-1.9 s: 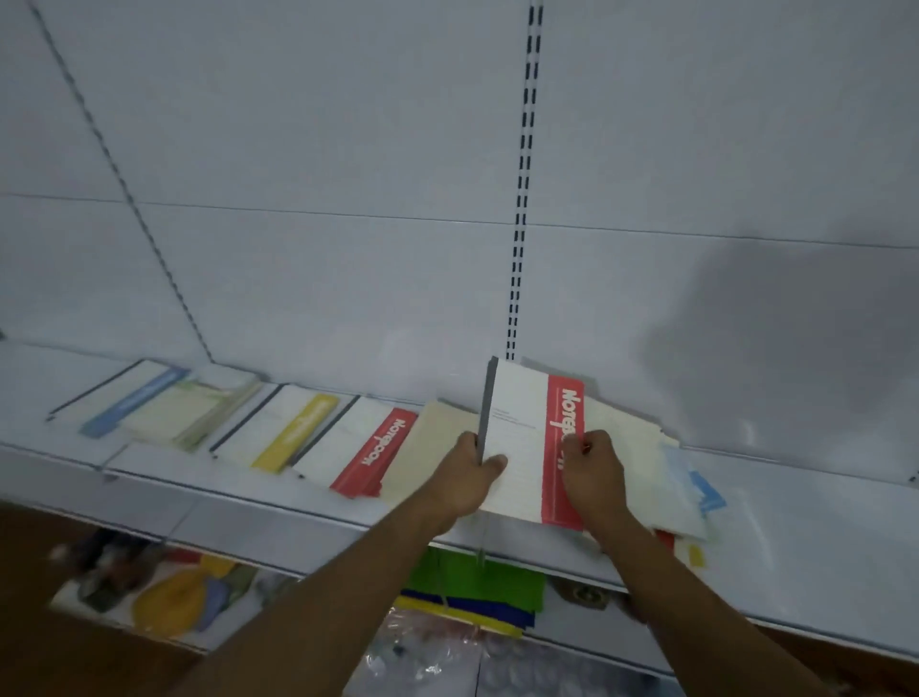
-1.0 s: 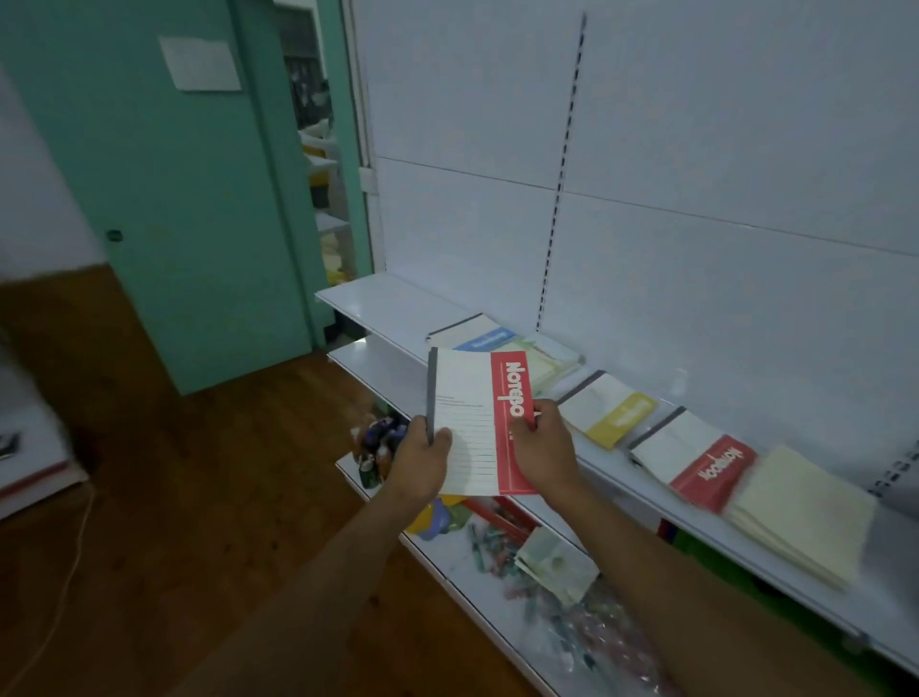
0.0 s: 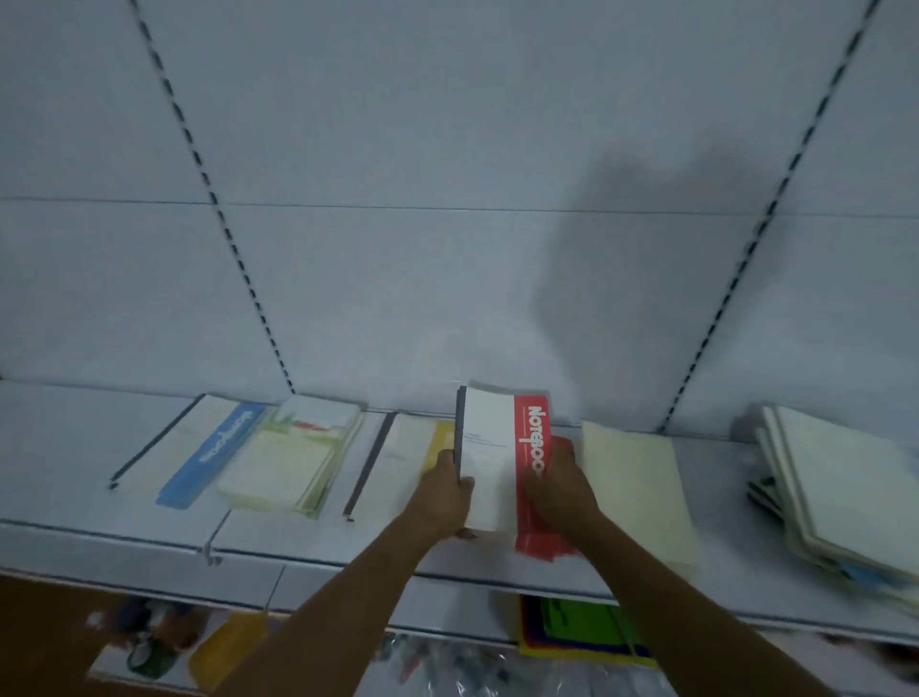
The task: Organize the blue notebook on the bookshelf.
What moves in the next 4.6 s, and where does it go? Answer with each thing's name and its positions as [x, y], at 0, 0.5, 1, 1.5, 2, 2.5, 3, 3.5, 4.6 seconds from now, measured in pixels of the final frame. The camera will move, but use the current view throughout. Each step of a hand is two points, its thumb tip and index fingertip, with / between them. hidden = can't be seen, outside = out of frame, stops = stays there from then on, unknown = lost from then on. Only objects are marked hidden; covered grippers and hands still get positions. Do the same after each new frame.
white notebook with red stripe: [504, 460] [514, 484] [514, 485] [517, 475] stops
bunch of cream notebooks: [850, 486] [850, 486] [850, 486] [850, 486] [850, 486] [844, 488] [857, 490] [754, 461] [619, 477]
left hand: [469, 476]/[459, 455] [482, 486]/[467, 476] [486, 473]/[468, 436] [837, 536]/[818, 537] outside [837, 476]/[766, 449] [881, 485]/[813, 464] [793, 488]/[753, 479] [756, 442]/[742, 430]
right hand: [517, 457]/[523, 461] [517, 490]/[544, 468] [529, 489]/[542, 481] outside outside outside outside [825, 470]/[830, 454] [796, 459]/[789, 457]

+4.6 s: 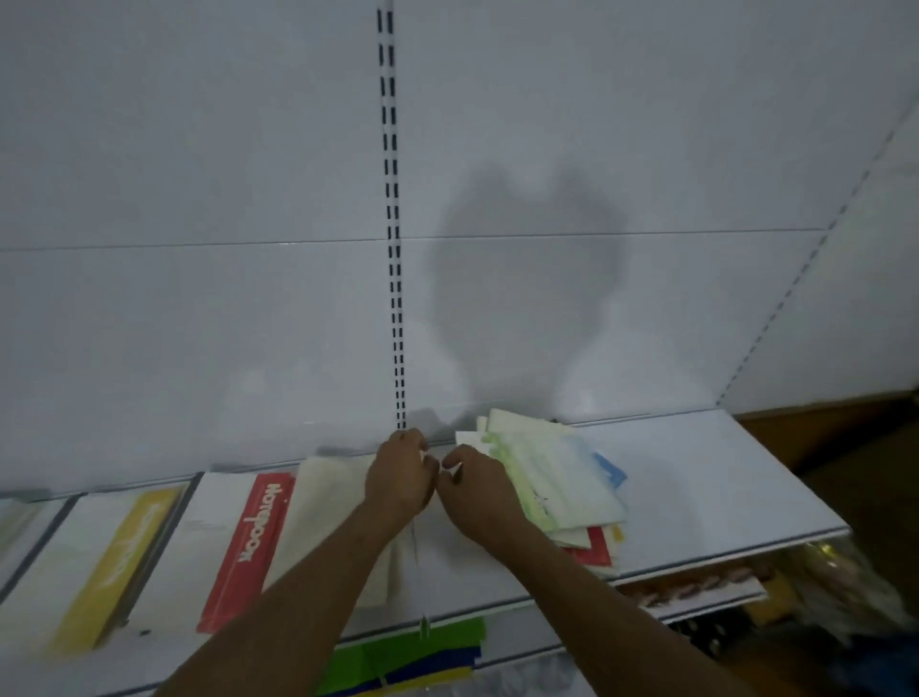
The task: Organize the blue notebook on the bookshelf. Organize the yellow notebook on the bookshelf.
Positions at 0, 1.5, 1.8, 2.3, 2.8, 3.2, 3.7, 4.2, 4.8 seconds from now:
notebook with green landscape cover: [557, 479] [161, 619] outside outside outside outside outside outside outside
left hand: [428, 450]/[424, 440] outside outside unknown
right hand: [441, 463]/[444, 461] [191, 583]/[206, 565] outside outside outside outside outside outside outside

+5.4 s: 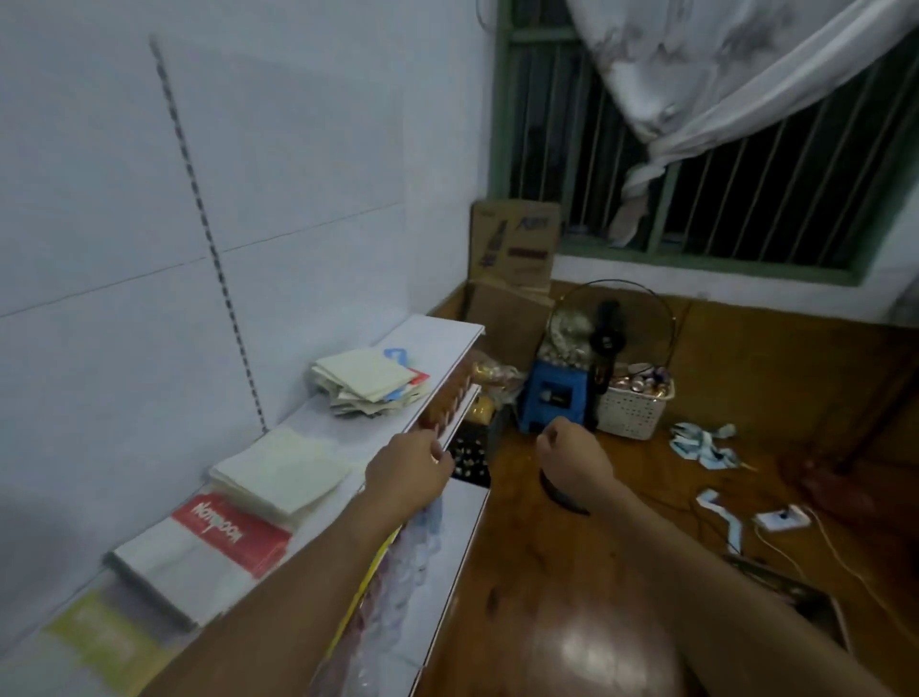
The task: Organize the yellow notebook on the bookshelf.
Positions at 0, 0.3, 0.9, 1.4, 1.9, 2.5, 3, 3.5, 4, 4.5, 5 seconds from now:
bunch of cream notebooks: [365, 372] [365, 372] [365, 372] [371, 365] [370, 374] [326, 392] [289, 459] [297, 458] [300, 470] stops
white notebooks with blue stripe: hidden hidden [383, 370] [383, 370] [383, 370] [383, 370] [383, 370] [383, 370] [372, 383] [371, 377] [279, 412]
left hand: [449, 450]/[441, 459] [523, 408]/[517, 419] [474, 340]/[470, 348] [362, 353]/[348, 358] [368, 365]/[357, 379] [349, 381]/[324, 387] [303, 458]/[260, 466] [284, 441]/[251, 445] [353, 369]/[341, 379] [370, 359]/[365, 366] [320, 422]/[297, 423]
right hand: [540, 432]/[545, 443] [606, 392]/[607, 401] [537, 331]/[539, 339] [411, 331]/[412, 339] [384, 353]/[390, 355] [335, 366]/[330, 369] [307, 432]/[305, 425] [311, 421]/[305, 407] [406, 359]/[407, 361] [393, 354]/[399, 354] [297, 388]/[289, 363]

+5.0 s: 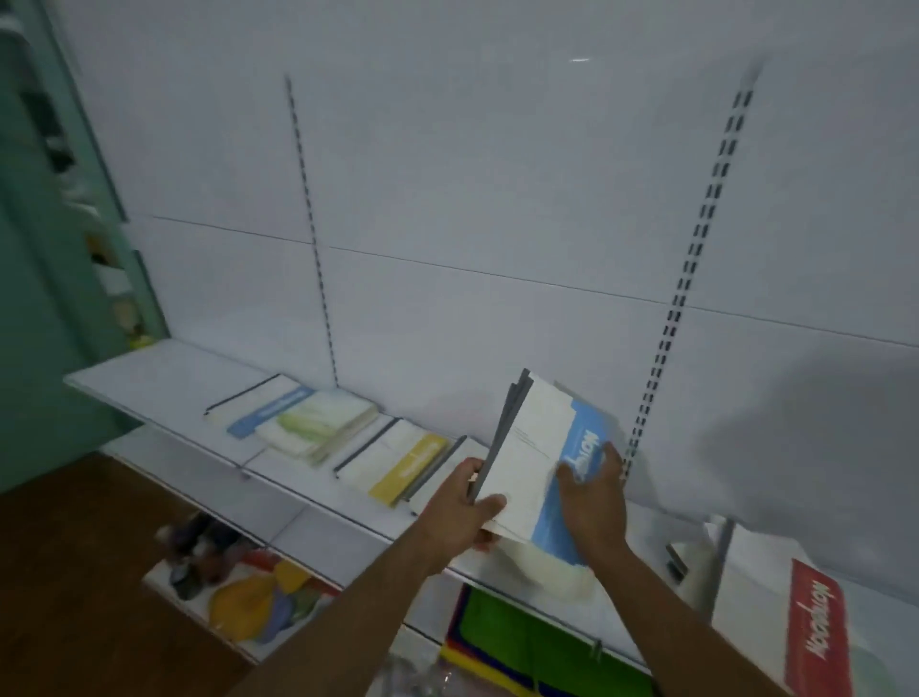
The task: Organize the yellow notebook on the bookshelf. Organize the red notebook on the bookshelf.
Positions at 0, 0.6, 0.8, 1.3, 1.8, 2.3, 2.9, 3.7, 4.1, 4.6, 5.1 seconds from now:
white notebooks with blue stripe: [546, 464] [142, 471] [72, 467] [9, 403] [128, 346] [247, 368] [256, 405] [263, 399] stops
left hand: [504, 493]/[498, 472] [86, 522]/[67, 490] [0, 494]/outside outside [79, 347]/[80, 338] [202, 355]/[211, 347] [225, 395]/[226, 390] [257, 367]/[261, 371] [268, 490]/[281, 490] outside outside
right hand: [562, 461]/[605, 443] [139, 451]/[181, 408] [80, 446]/[116, 403] [27, 387]/[55, 355] [128, 337]/[158, 320] [236, 356]/[263, 353] [251, 396]/[272, 396] [273, 379]/[286, 381] [269, 604]/[258, 614] outside outside

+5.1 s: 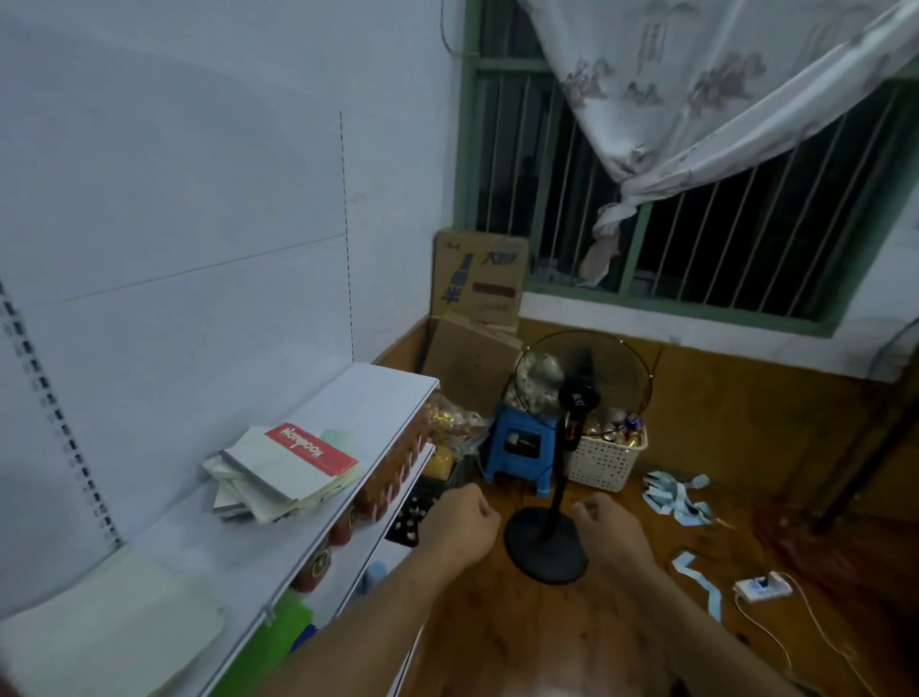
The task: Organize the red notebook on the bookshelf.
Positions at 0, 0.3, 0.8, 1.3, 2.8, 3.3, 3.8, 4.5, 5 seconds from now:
white notebook with red stripe: [290, 458] [290, 458] [290, 458] [298, 455] outside hidden outside outside outside
left hand: [492, 506]/[488, 514] [494, 457]/[490, 463] [409, 413]/[405, 421] [270, 464]/[254, 477] outside unknown
right hand: [577, 503]/[577, 515] [554, 456]/[555, 467] [452, 410]/[452, 416] [325, 423]/[328, 431] outside outside outside outside outside

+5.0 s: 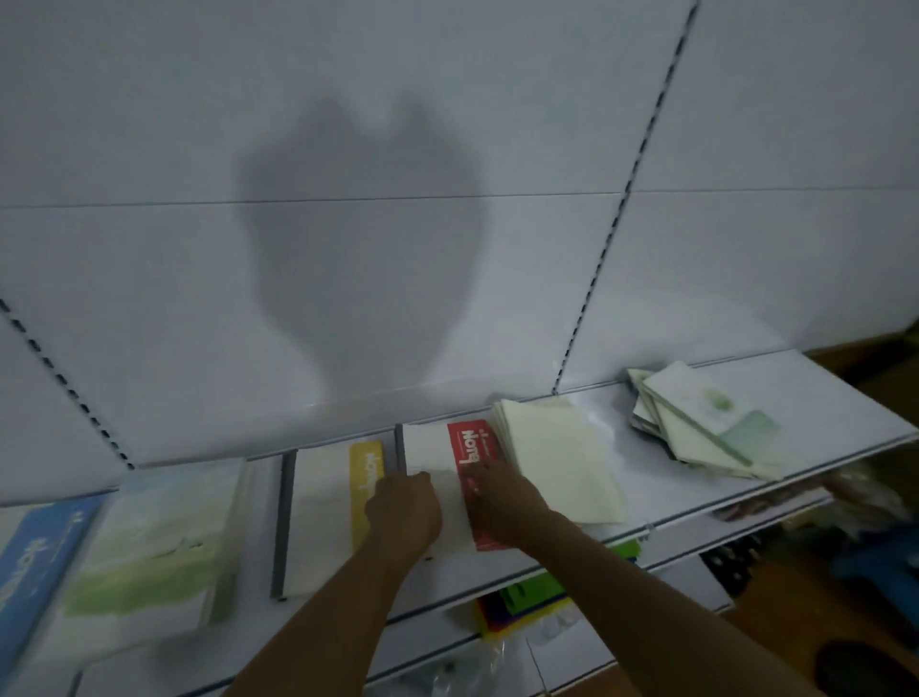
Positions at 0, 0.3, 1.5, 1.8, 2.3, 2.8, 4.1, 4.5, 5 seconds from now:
white notebook with pale green band: [711, 408] [711, 408] [711, 408] [711, 408] [715, 407] [714, 395] outside outside [110, 549]
left hand: [418, 499]/[419, 490] [570, 443]/[559, 443] outside/[909, 475] [785, 406]/[761, 401] [735, 404]/[692, 409] [725, 405]/[700, 397] unknown
right hand: [469, 491]/[469, 470] [648, 458]/[640, 455] outside [860, 416]/[853, 428] [737, 401]/[734, 396] [725, 375]/[717, 375] outside outside [133, 533]/[164, 501]

